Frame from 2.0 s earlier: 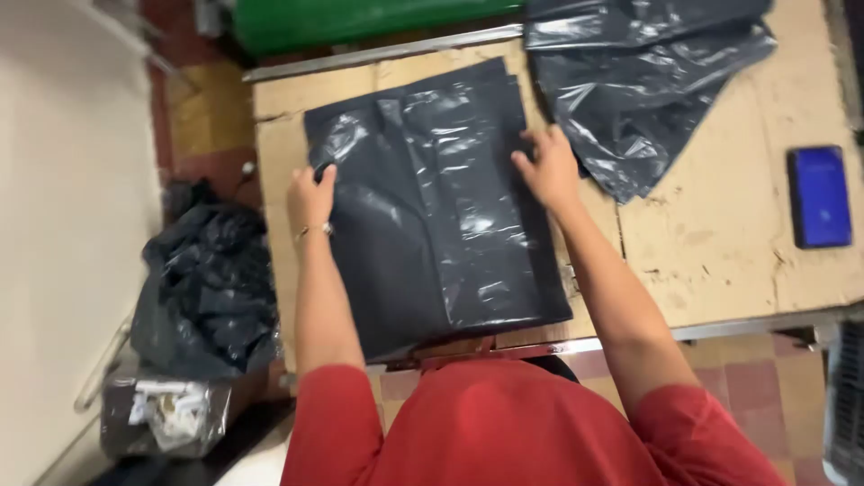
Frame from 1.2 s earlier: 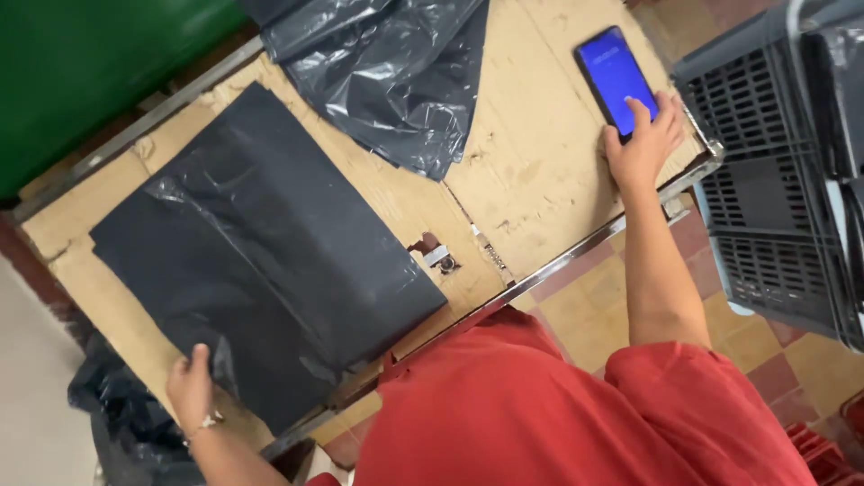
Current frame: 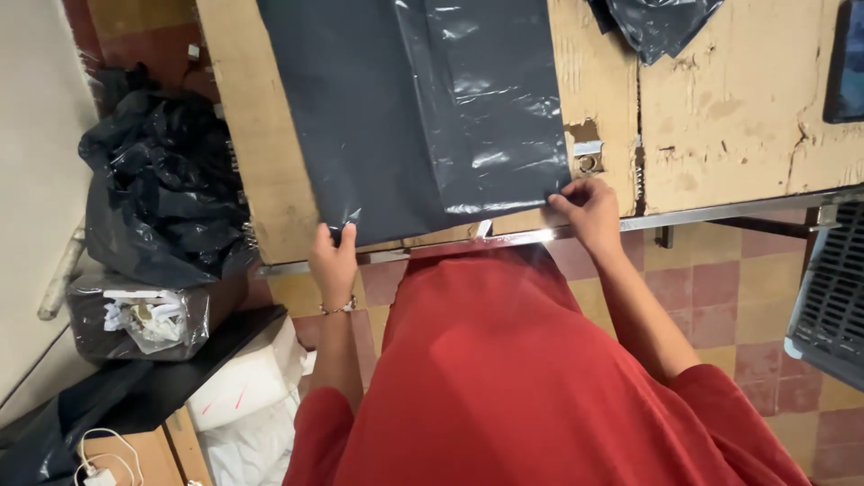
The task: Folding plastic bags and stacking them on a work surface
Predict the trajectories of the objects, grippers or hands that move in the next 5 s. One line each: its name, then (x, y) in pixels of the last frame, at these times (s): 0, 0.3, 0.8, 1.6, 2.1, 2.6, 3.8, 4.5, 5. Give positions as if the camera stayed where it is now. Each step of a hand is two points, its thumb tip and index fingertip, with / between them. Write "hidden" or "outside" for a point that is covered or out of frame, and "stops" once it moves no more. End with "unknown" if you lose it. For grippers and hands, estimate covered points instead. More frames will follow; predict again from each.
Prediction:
black plastic bag: (425, 94) (414, 98) (406, 67) (419, 79) (428, 148) (440, 159) (389, 116) stops
black plastic bag: (655, 20) (655, 20) (655, 20) (655, 20) (655, 20) (655, 20) outside outside (696, 44)
left hand: (349, 227)/(339, 240) (348, 225)/(337, 240) (346, 227)/(336, 224) (322, 79)/(381, 63) (303, 127)/(286, 119) (422, 278)/(407, 272) outside (547, 47)/(549, 43) (553, 131)/(534, 134)
right hand: (550, 199)/(562, 194) (553, 191)/(559, 192) (476, 221)/(456, 191) outside (544, 193)/(527, 174) (419, 259)/(406, 234) outside outside (814, 126)/(849, 77)

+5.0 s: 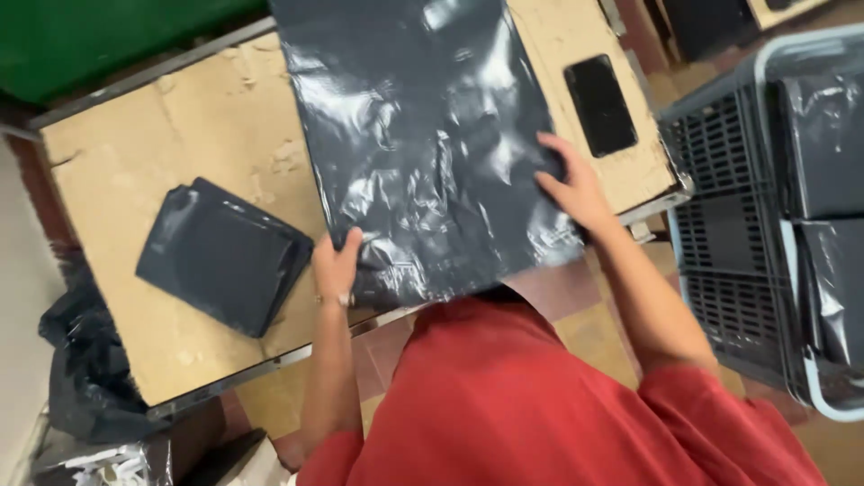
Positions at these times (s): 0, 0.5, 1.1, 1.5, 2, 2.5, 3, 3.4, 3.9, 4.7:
black plastic bag: (425, 142) (455, 219) (413, 122) (417, 110) (411, 121) (431, 179) (441, 168) (494, 174) (515, 176) (283, 236)
left hand: (357, 228)/(350, 233) (205, 279)/(296, 250) (310, 134)/(301, 108) (433, 134)/(421, 102) (366, 103)/(376, 105) (300, 144)/(303, 147) (419, 273)/(408, 273) (421, 134)/(431, 162) (474, 161)/(468, 146) (179, 224)/(173, 227)
right hand: (540, 176)/(541, 136) (669, 126)/(661, 115) (477, 47)/(493, 31) (459, 1)/outside (448, 6)/outside (516, 184)/(522, 177) (435, 270)/(413, 224) (538, 235)/(528, 239) (545, 214)/(540, 218) (308, 240)/(311, 203)

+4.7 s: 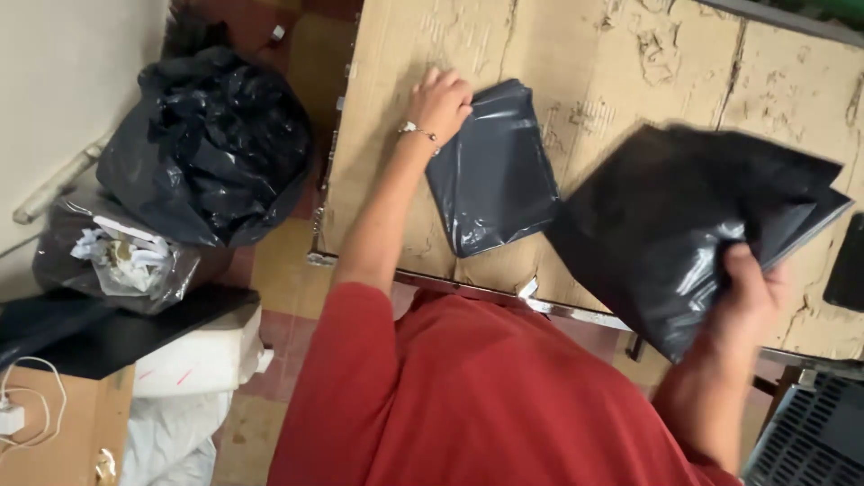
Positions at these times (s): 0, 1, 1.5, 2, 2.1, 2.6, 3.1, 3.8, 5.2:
black plastic bag: (493, 169) (511, 181) (514, 209) (708, 292) (829, 343) hidden hidden hidden hidden
black plastic bag: (689, 223) (509, 170) (515, 202) (713, 287) (856, 341) outside hidden hidden hidden
black plastic bag: hidden outside outside outside outside outside outside outside (530, 103)
left hand: (470, 107)/(464, 107) (486, 123)/(474, 100) (479, 168)/(484, 148) outside (848, 418)/outside (633, 305)/(632, 297) (471, 269)/(468, 264) (509, 201)/(509, 195) (422, 105)/(431, 86)
right hand: (732, 248)/(744, 215) (475, 267)/(476, 248) (545, 242)/(571, 197) (736, 356)/(764, 350) (847, 396)/(851, 394) outside (626, 30)/(636, 38) (570, 56)/(584, 40) (609, 140)/(593, 148)

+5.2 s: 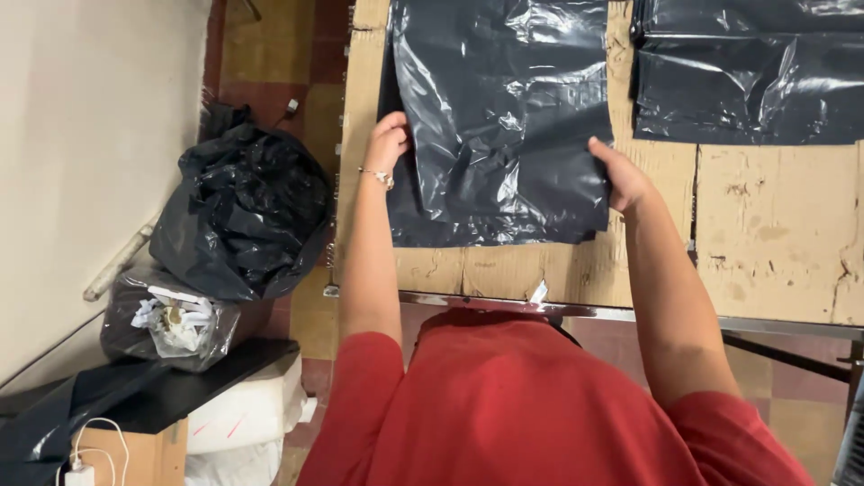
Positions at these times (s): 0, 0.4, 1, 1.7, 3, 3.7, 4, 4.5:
black plastic bag: (497, 115) (501, 118) (508, 98) (566, 137) (524, 93) (519, 155) (522, 148) (517, 155)
left hand: (407, 138)/(413, 119) (421, 160)/(400, 134) (439, 224)/(435, 189) (326, 150)/(353, 138) (521, 121)/(523, 103) (408, 124)/(401, 120) (508, 133)/(497, 99) (446, 240)/(437, 224)
right hand: (587, 137)/(578, 148) (577, 176)/(594, 160) (576, 136)/(588, 107) (723, 163)/(726, 165) (578, 6)/outside (611, 205)/(599, 195) (512, 139)/(519, 106) (502, 227)/(502, 180)

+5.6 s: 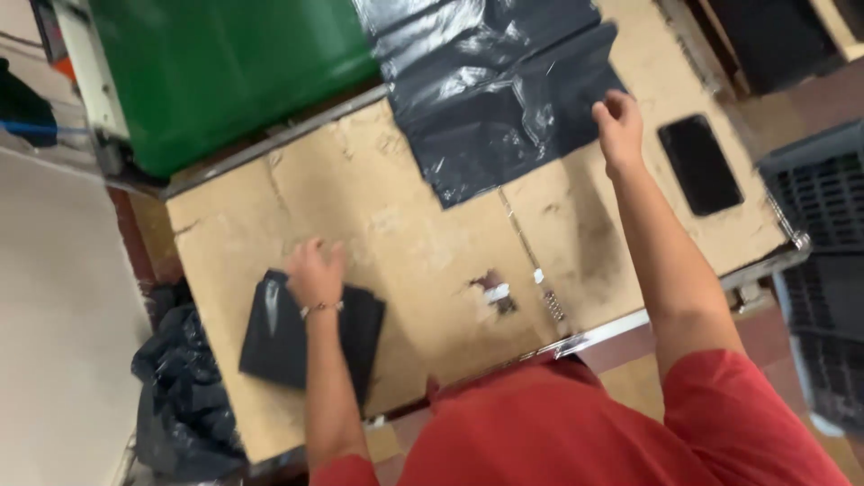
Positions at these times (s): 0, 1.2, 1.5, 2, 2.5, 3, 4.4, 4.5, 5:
black plastic bag: (493, 81) (512, 127) (560, 245) (505, 161) (510, 165) (508, 159) (527, 235) (527, 237) (567, 262)
left hand: (336, 246)/(318, 242) (411, 257)/(404, 253) (461, 399)/(452, 400) (380, 234)/(393, 228) (430, 306)/(424, 310) (505, 242)/(479, 213) (420, 233)/(393, 222) (470, 288)/(443, 257) (568, 295)/(551, 293)
right hand: (592, 107)/(601, 97) (631, 213)/(639, 192) (763, 308)/(747, 297) (618, 145)/(613, 150) (643, 256)/(648, 246) (592, 133)/(604, 104) (638, 245)/(621, 233) (643, 266)/(621, 237) (559, 345)/(542, 322)

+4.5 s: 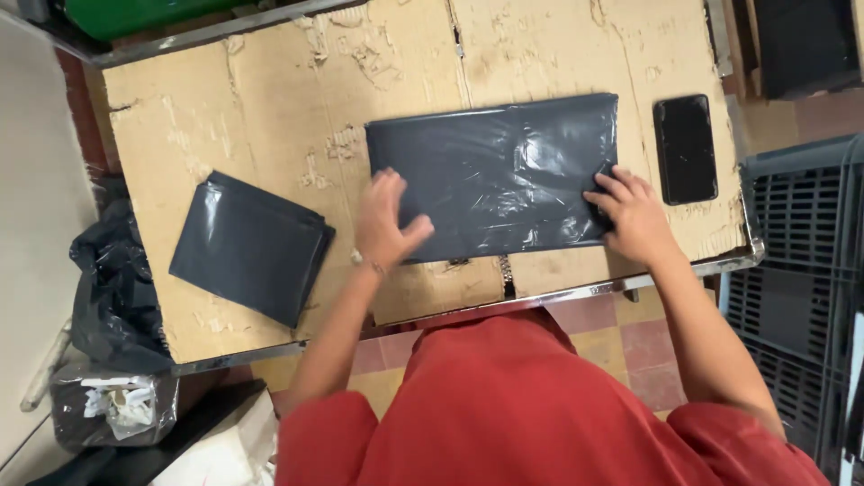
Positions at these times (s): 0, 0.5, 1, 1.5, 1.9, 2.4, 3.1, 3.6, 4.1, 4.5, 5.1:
black plastic bag: (251, 247) (251, 247) (251, 247) (251, 247) (251, 247) (256, 271) outside hidden hidden hidden hidden
black plastic bag: (493, 178) (525, 204) (561, 182) (504, 223) (262, 235) (269, 258) outside hidden hidden hidden hidden
black plastic bag: hidden hidden hidden hidden hidden hidden outside outside (204, 77) (159, 85) (139, 158)
left hand: (427, 224)/(406, 187) (522, 247)/(507, 244) (509, 165)/(480, 151) (398, 265)/(378, 253) (212, 216)/(184, 219) (257, 259)/(241, 242) (405, 240)/(403, 234) (395, 289)/(392, 288) (270, 356)/(273, 356) (269, 312)/(271, 307) (299, 212)/(302, 214)
right hand: (604, 235)/(590, 201) (503, 296)/(492, 272) (587, 231)/(565, 232) (475, 221)/(481, 205) (307, 264)/(313, 256) (327, 256)/(325, 201) outside (570, 191)/(569, 198) (328, 93)/(337, 93) (280, 102)/(292, 97) (201, 176)/(255, 164)

